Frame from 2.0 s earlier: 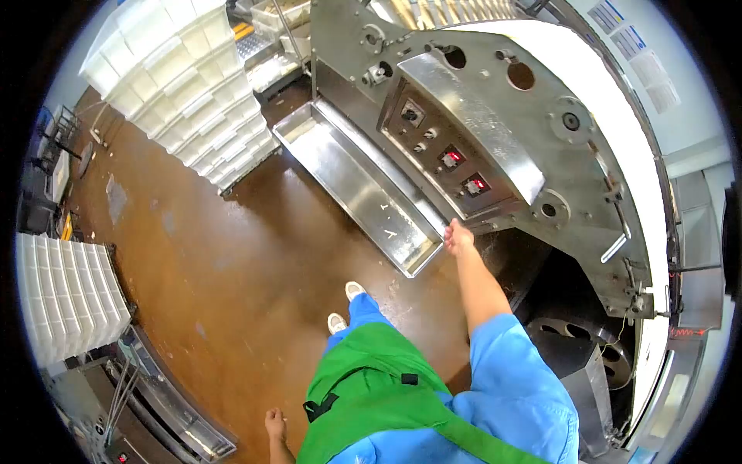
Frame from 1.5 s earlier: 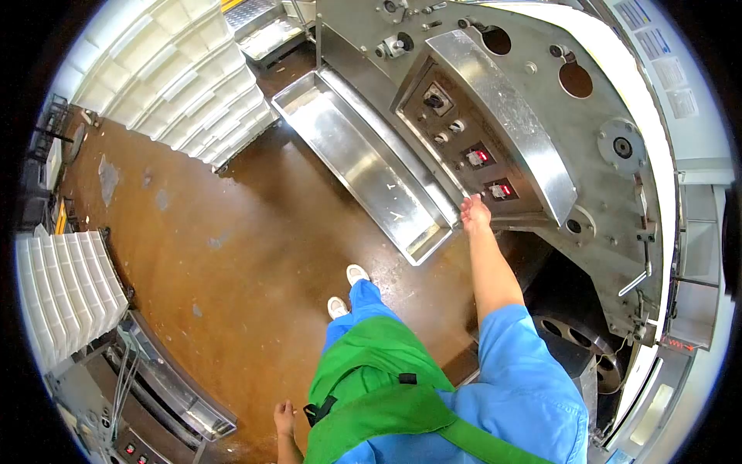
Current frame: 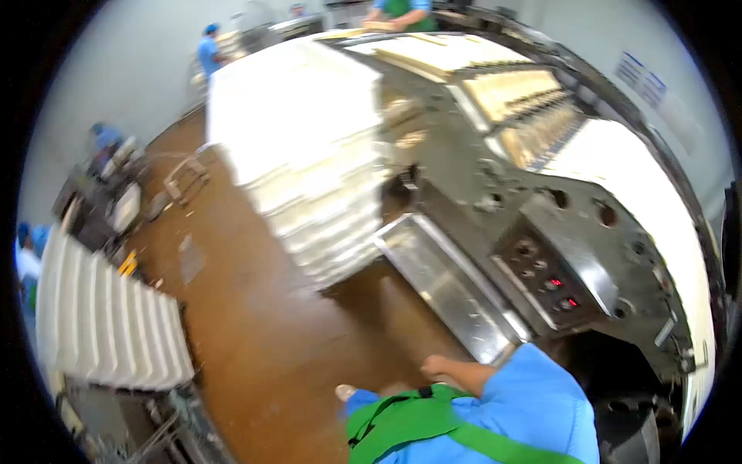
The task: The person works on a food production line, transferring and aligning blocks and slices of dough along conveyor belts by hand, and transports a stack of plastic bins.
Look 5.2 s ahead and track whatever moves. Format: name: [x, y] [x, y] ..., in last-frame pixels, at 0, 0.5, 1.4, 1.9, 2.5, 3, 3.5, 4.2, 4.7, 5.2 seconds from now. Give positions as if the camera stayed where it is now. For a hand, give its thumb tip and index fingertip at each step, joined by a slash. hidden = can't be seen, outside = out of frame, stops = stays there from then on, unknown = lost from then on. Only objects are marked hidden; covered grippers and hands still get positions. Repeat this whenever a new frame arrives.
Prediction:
long dough block: hidden hidden hidden hidden [356, 31] [356, 31] [356, 31] [358, 28] [365, 28] [390, 22]
left hand: [349, 456]/[354, 461] [265, 404]/[269, 405] [187, 284]/[188, 289] [190, 182]/[191, 184] [240, 137]/[239, 140] [314, 71]/[316, 73] [331, 38]/[329, 38] [345, 35]/[341, 33] [347, 36]/[347, 34] [371, 28]/[375, 23]
right hand: [419, 370]/[425, 369] [354, 327]/[362, 328] [237, 206]/[241, 209] [257, 161]/[261, 165] [290, 108]/[293, 112] [334, 78]/[337, 82] [348, 32]/[349, 34] [366, 28]/[374, 26] [376, 25]/[387, 26] [403, 24]/[412, 27]

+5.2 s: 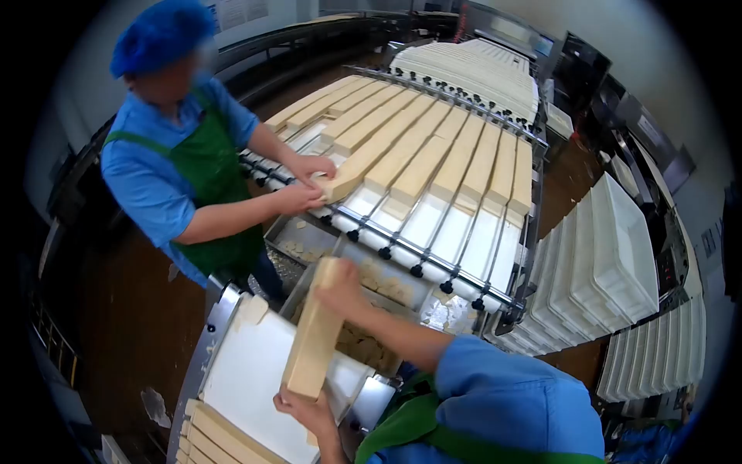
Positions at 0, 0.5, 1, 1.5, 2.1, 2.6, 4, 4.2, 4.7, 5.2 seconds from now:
long dough block: [315, 329] [511, 271] [516, 251] [511, 253] [516, 227] stops
long dough block: outside outside outside outside outside outside [268, 383] [306, 339] [477, 267] [488, 237]
dough scrap: hidden hidden hidden [498, 284] [383, 338] hidden hidden hidden hidden hidden
left hand: [318, 390]/[284, 386] [498, 341]/[501, 312] [509, 314]/[511, 291] [493, 291]/[494, 263] [388, 341]/[363, 332] outside [297, 430]/[270, 434] [314, 398]/[284, 394] [475, 322]/[465, 291] [486, 283]/[481, 258]
right hand: [319, 290]/[339, 262] [510, 233]/[518, 229] [513, 218]/[515, 213] [503, 225]/[517, 211] [448, 284]/[440, 258] [350, 407]/[330, 401] [238, 357]/[245, 322] [303, 302]/[325, 269] [486, 218]/[495, 217] [493, 198]/[498, 193]

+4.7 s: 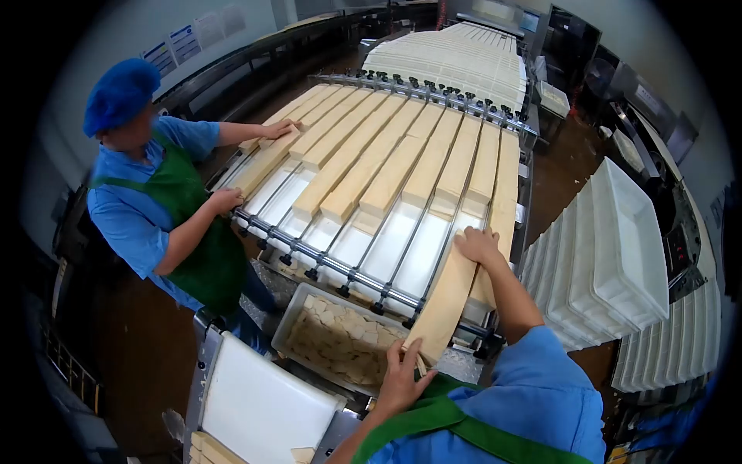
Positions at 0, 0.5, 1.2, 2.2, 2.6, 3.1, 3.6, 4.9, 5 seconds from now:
long dough block: [444, 302] [461, 259] [470, 219] stops
long dough block: outside outside outside outside outside [241, 461] [251, 422] [426, 244] [426, 242]
dough scrap: hidden [441, 319] [349, 338] hidden hidden hidden hidden hidden hidden
left hand: [431, 371]/[417, 340] [449, 323]/[443, 296] [358, 348]/[339, 333] outside outside outside [279, 461]/[255, 462] [419, 301]/[407, 277] [419, 295]/[411, 270]
right hand: [457, 239]/[471, 234] [468, 211]/[476, 203] [425, 229]/[432, 210] outside outside [202, 459]/[189, 441] [218, 402]/[215, 372] [439, 197]/[447, 193] [440, 196]/[448, 188]

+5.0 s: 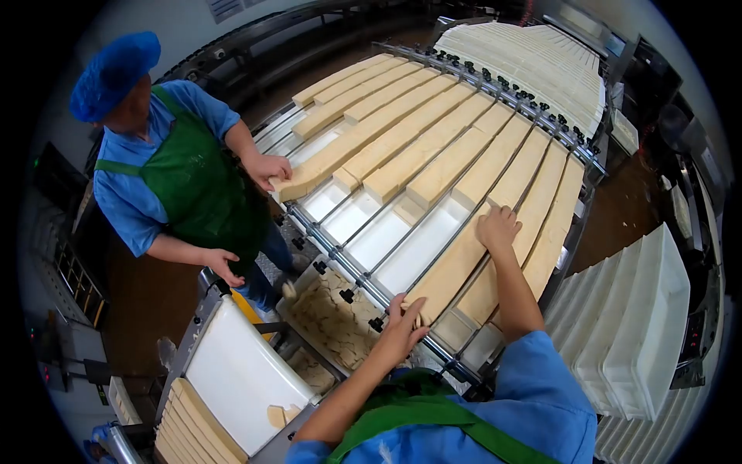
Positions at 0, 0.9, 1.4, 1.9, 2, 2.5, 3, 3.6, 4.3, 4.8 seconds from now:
long dough block: [452, 267] [481, 230] stops
long dough block: [209, 422] [209, 422] [209, 422] [217, 410] [220, 412] [255, 368] [348, 305] [420, 242] [436, 235] [436, 235]
left hand: [424, 327]/[424, 299] [262, 411]/[243, 411] [241, 444]/[228, 455] [242, 442]/[227, 452] [242, 441]/[228, 450] [270, 418]/[243, 407] [323, 357]/[299, 331] [371, 296]/[369, 268] [248, 414]/[230, 418] [241, 455]/outside
right hand: [483, 218]/[494, 210] [310, 331]/[299, 311] [223, 392]/[212, 370] [181, 399]/[177, 380] [187, 392]/[182, 374] [240, 335]/[252, 308] [397, 245]/[426, 237] [433, 214]/[457, 198] [341, 273]/[345, 243] [251, 375]/[233, 351]

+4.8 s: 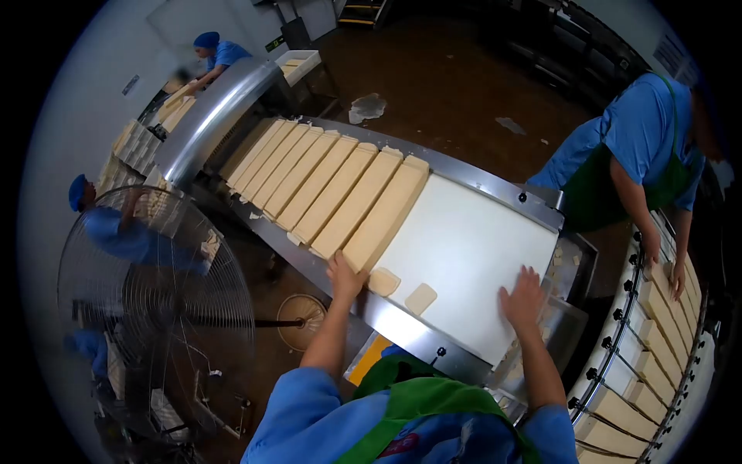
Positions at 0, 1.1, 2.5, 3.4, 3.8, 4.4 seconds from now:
long dough block: [386, 216] [459, 244] [626, 380] [647, 395] [641, 391] [639, 391]
thin dough slice: [384, 282] [384, 282] [384, 282] [384, 282] [474, 311] hidden
left hand: [363, 272]/[336, 251] [417, 286]/[405, 250] [606, 375]/[624, 365] [539, 338]/[545, 320] [469, 323]/[462, 306] [444, 420]/[457, 402]
right hand: [503, 291]/[526, 267] [483, 211]/[513, 209] [637, 386]/[638, 391] [617, 365]/[618, 357] stops

